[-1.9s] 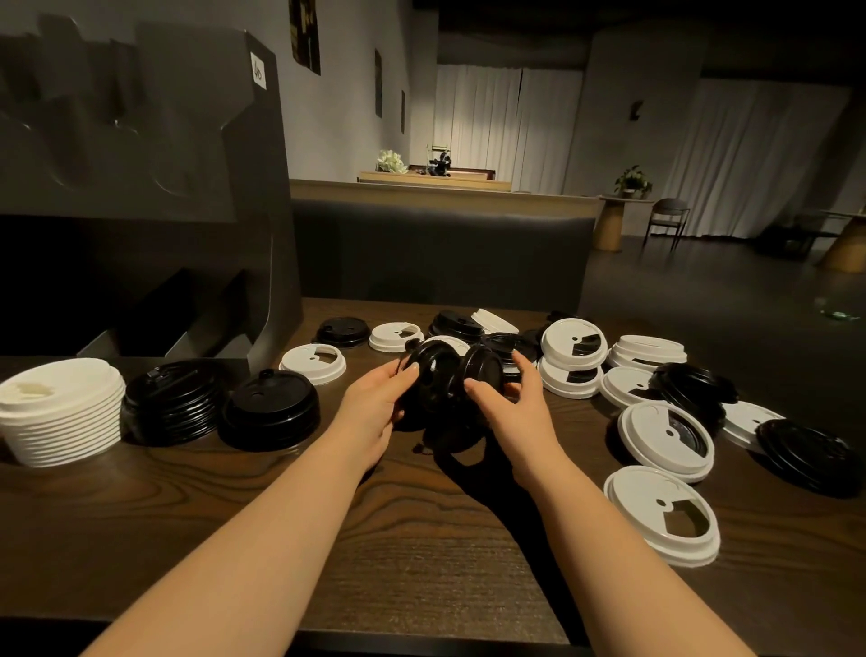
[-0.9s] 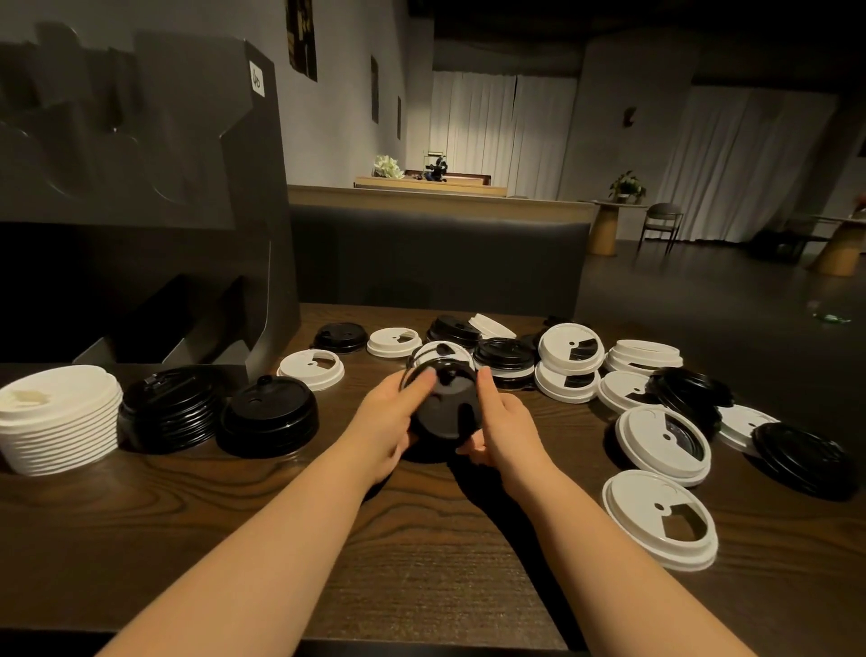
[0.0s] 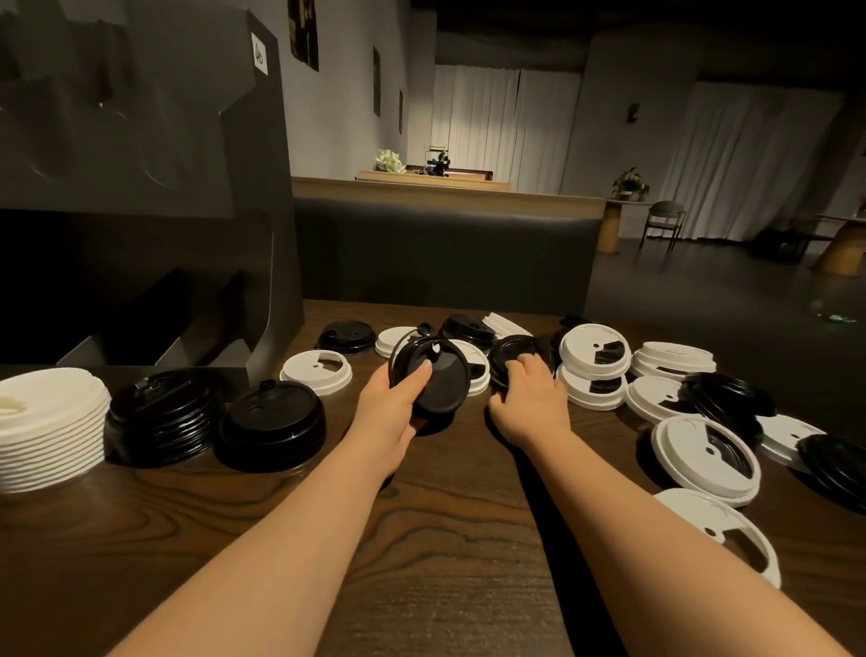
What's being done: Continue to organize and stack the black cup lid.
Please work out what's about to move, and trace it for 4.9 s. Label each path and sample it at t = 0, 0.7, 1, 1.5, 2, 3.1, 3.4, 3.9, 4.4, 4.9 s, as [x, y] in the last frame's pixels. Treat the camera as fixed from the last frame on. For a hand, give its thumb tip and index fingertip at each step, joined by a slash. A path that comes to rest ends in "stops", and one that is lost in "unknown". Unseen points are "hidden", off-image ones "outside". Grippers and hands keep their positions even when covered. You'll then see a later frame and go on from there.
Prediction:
small stack of black lids: [432, 375] [430, 373] [463, 379] [528, 388] [653, 392] [582, 357] [558, 345] [534, 339] [556, 353] [568, 361]
black cup lid: [518, 358] [473, 429] [495, 439] stops
black cup lid: [731, 394] [731, 394] [731, 394] [731, 394] [731, 394] [680, 385] [654, 383] [586, 403] [581, 420] [581, 420]
left hand: [430, 366]/[423, 352] [423, 360]/[424, 350] [444, 366]/[459, 356] [509, 375]/[525, 370] [638, 371]/[652, 368] [566, 342]/[566, 336] [543, 334]/[539, 331] [518, 328]/[508, 333] [537, 341]/[539, 340] [549, 349]/[557, 347]
right hand: [495, 387]/[507, 359] [490, 388]/[493, 364] [519, 403]/[530, 370] [567, 387]/[564, 383] [740, 432]/[783, 408] [683, 403]/[693, 379] [649, 402]/[633, 394] [605, 416]/[580, 421] [648, 416]/[682, 387] [633, 414]/[678, 377]

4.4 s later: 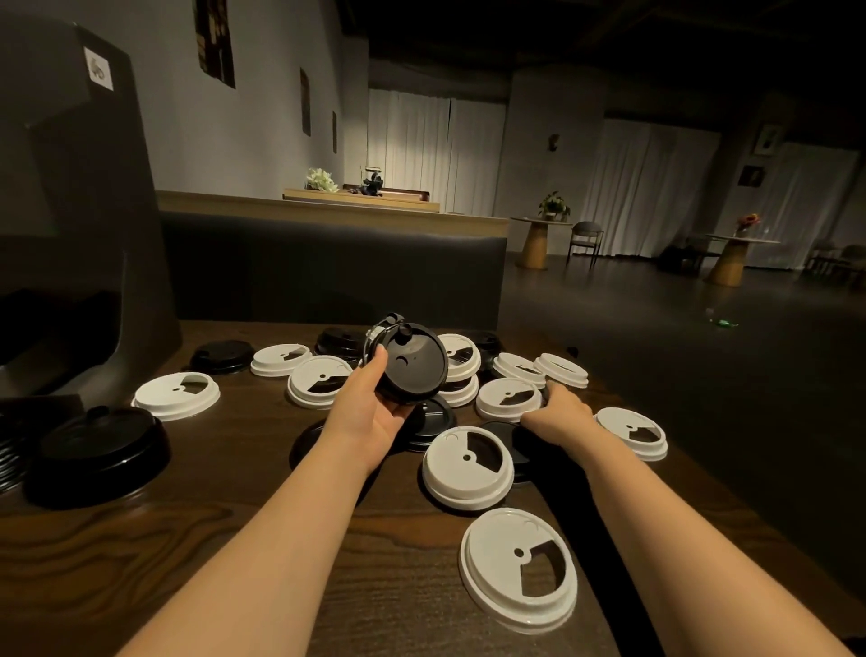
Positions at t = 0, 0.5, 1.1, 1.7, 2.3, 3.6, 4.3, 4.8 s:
small stack of black lids: [409, 362] [419, 368] [417, 368] [418, 368] [421, 368] [425, 372] [420, 375] [432, 372]
black cup lid: hidden hidden hidden hidden [524, 397] [545, 387] [497, 367] [464, 402]
white cup lid: [509, 398] [506, 393] [499, 396] [509, 401] [487, 395] [495, 411] stops
left hand: [386, 351]/[397, 350] [399, 357]/[411, 356] [396, 357]/[409, 355] [398, 358]/[410, 356] [402, 358]/[413, 357] [406, 360]/[417, 359] [395, 349]/[411, 351] [445, 358]/[451, 359]
right hand: [504, 416]/[540, 388] [490, 415]/[534, 378] [497, 410]/[539, 356] [490, 430]/[521, 389] [527, 415]/[516, 364] [548, 405]/[575, 351] [523, 356]/[529, 328] [482, 377]/[483, 358]

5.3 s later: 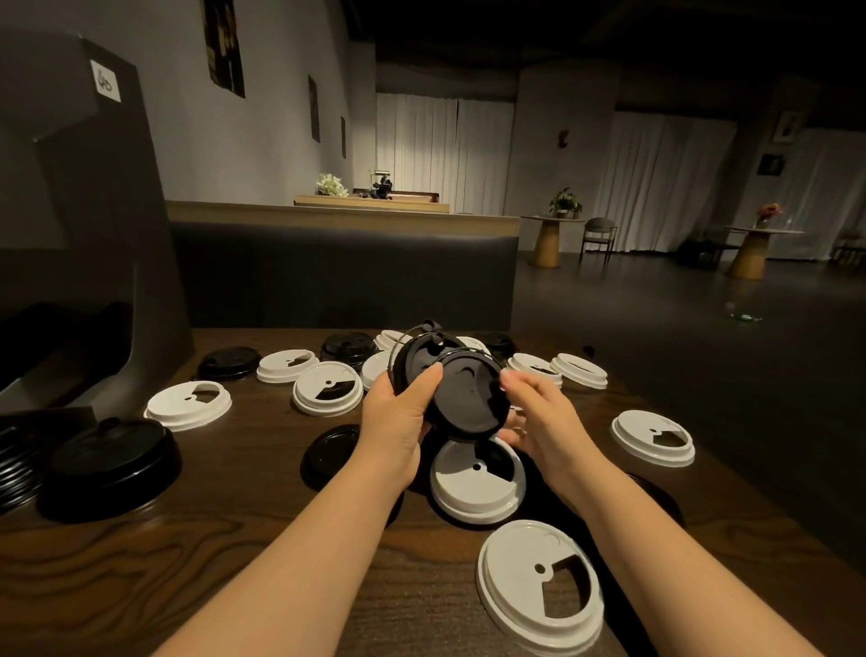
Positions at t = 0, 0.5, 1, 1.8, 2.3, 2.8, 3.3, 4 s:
small stack of black lids: [426, 368] [438, 376] [464, 393] [446, 385] [439, 392] [413, 428] [311, 429] [152, 391]
black cup lid: [468, 394] [483, 379] [472, 396] [451, 386] hidden hidden hidden hidden
white cup lid: [478, 478] [478, 478] [478, 478] [478, 478] [491, 448] [500, 440] stops
left hand: [441, 368]/[432, 356] [433, 365]/[427, 363] [434, 374]/[464, 364] [436, 366]/[443, 357] [428, 375]/[432, 365] [403, 417]/[407, 401] [288, 412]/[300, 392] [9, 470]/outside
right hand: [491, 373]/[493, 373] [508, 376]/[507, 357] [502, 375]/[497, 347] [465, 435]/[478, 368] [478, 416]/[488, 386] [498, 537]/[498, 438] [335, 422]/[343, 392] [170, 382]/[199, 356]

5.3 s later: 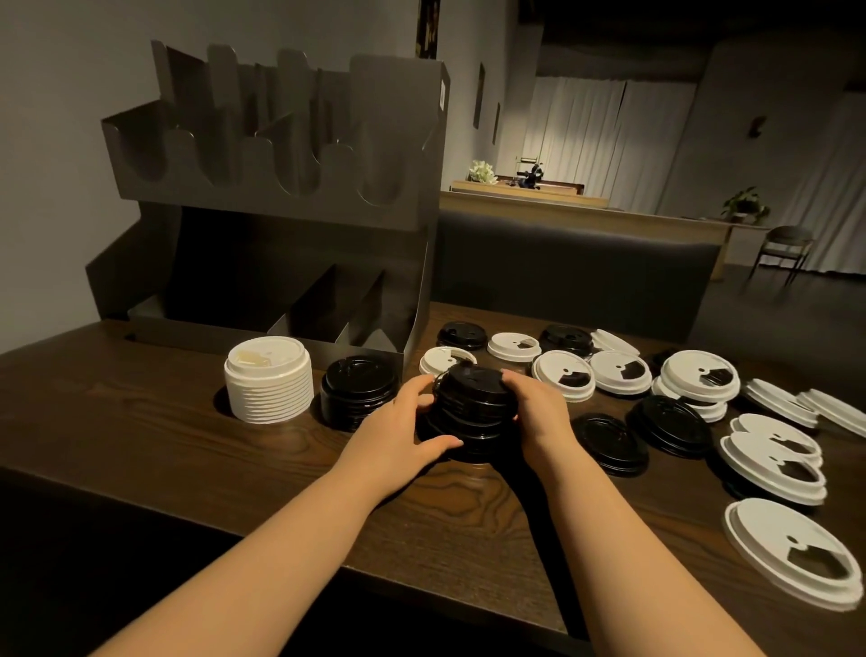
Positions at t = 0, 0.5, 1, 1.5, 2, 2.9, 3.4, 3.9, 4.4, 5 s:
small stack of black lids: [474, 394] [467, 399] [459, 395] [472, 392] [449, 388] stops
black cup lid: [609, 443] [609, 443] [609, 443] [609, 443] [604, 444] [611, 411] [602, 414] [597, 403] [609, 394] [654, 416]
black cup lid: [670, 424] [670, 424] [670, 424] [670, 424] [670, 424] [658, 414] [653, 421] [662, 413] [684, 409] [659, 419]
left hand: [460, 436]/[432, 364] [457, 433]/[439, 373] [431, 402]/[442, 375] [449, 425]/[478, 379] [590, 428]/[577, 384] [641, 454]/[586, 378] [608, 405]/[586, 375] [585, 386]/[577, 364] [606, 409]/[605, 378] [651, 393]/[657, 396]
right hand: [499, 379]/[489, 377] [498, 374]/[486, 376] [480, 378]/[475, 374] [481, 373]/[495, 346] [607, 475]/[614, 440] [636, 439]/[656, 412] [630, 436]/[662, 420] [628, 426]/[693, 377] [642, 416]/[705, 371] [624, 440]/[680, 371]

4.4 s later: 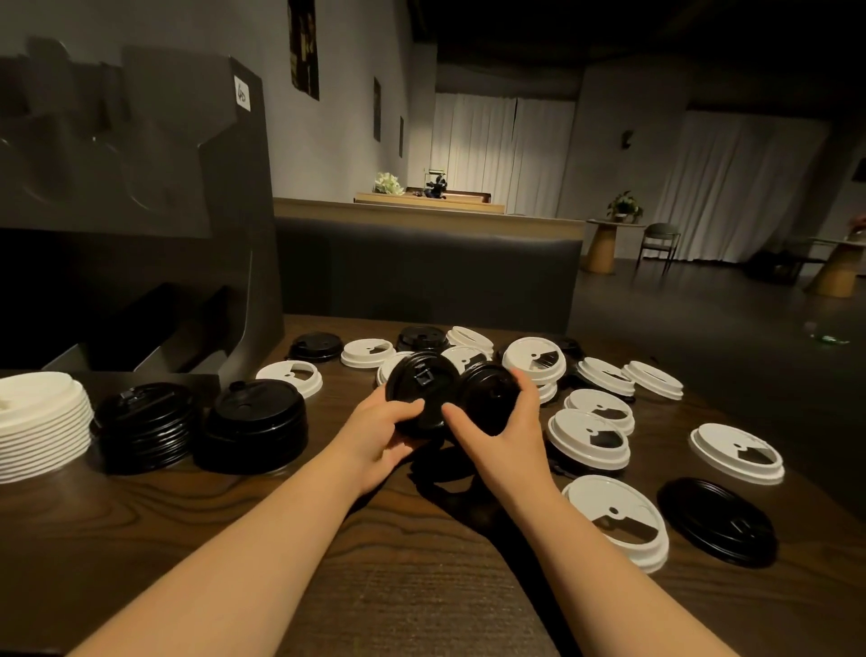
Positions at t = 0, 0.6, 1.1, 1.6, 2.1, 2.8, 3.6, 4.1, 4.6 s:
black cup lid: [422, 392] [452, 408] [446, 412] [442, 414] [420, 388] [403, 389] [454, 413] [447, 423] [445, 420]
black cup lid: [487, 397] [462, 410] [447, 411] [443, 412] hidden hidden hidden hidden hidden
black cup lid: hidden hidden hidden hidden [466, 408] [457, 448] [466, 411] [448, 421] [445, 417]
left hand: [422, 406]/[424, 375] [443, 385]/[466, 387] [448, 417]/[440, 391] [432, 405]/[439, 393] [408, 378]/[413, 372] [397, 389]/[399, 382] [431, 390]/[460, 390] [441, 412]/[448, 395] [434, 406]/[437, 376]
right hand: [442, 410]/[507, 357] [425, 437]/[483, 359] [461, 404]/[467, 391] [456, 409]/[461, 393] [479, 392]/[465, 390] [453, 428]/[472, 421] [489, 389]/[480, 367] [460, 401]/[472, 378] [448, 417]/[460, 386]

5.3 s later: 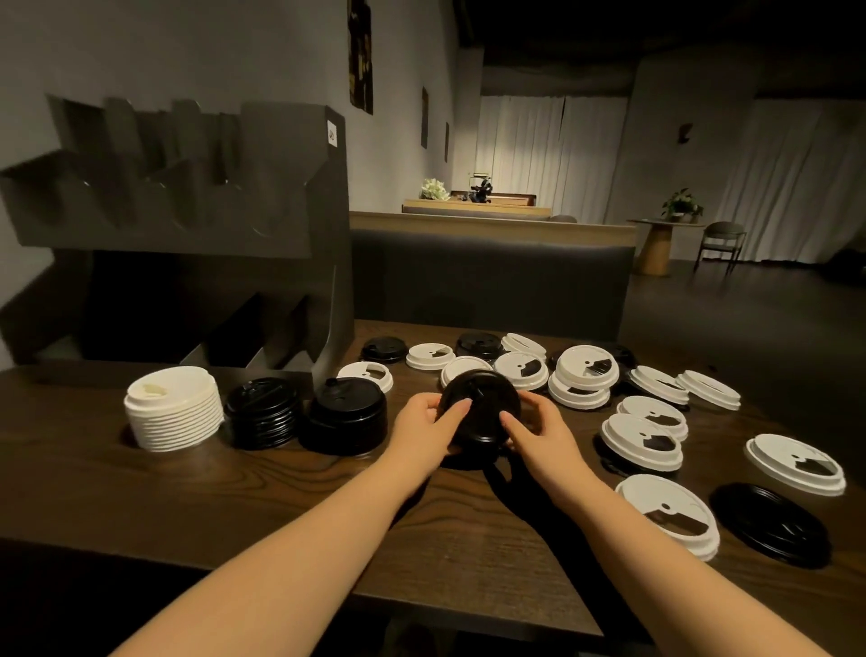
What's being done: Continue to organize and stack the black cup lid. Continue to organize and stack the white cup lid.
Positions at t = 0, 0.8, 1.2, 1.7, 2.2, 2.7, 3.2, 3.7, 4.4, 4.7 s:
black cup lid: [479, 410] [312, 342] [268, 379] [267, 386] [265, 390] [271, 397] [277, 396] [281, 397] stops
left hand: [466, 400]/[459, 401] [254, 403]/[228, 370] [227, 401]/[224, 380] [238, 390]/[238, 367] [234, 400]/[242, 376] [240, 403]/[251, 374] [245, 405]/[268, 380] [283, 400]/[296, 361] [557, 464]/[548, 416] [625, 495]/[600, 443]
right hand: [499, 414]/[511, 387] [336, 351]/[349, 326] [291, 362]/[288, 351] [279, 372]/[290, 377] [274, 379]/[277, 375] [284, 386]/[288, 381] [317, 406]/[287, 384] [316, 396]/[294, 360] [578, 447]/[589, 425] [641, 480]/[647, 479]

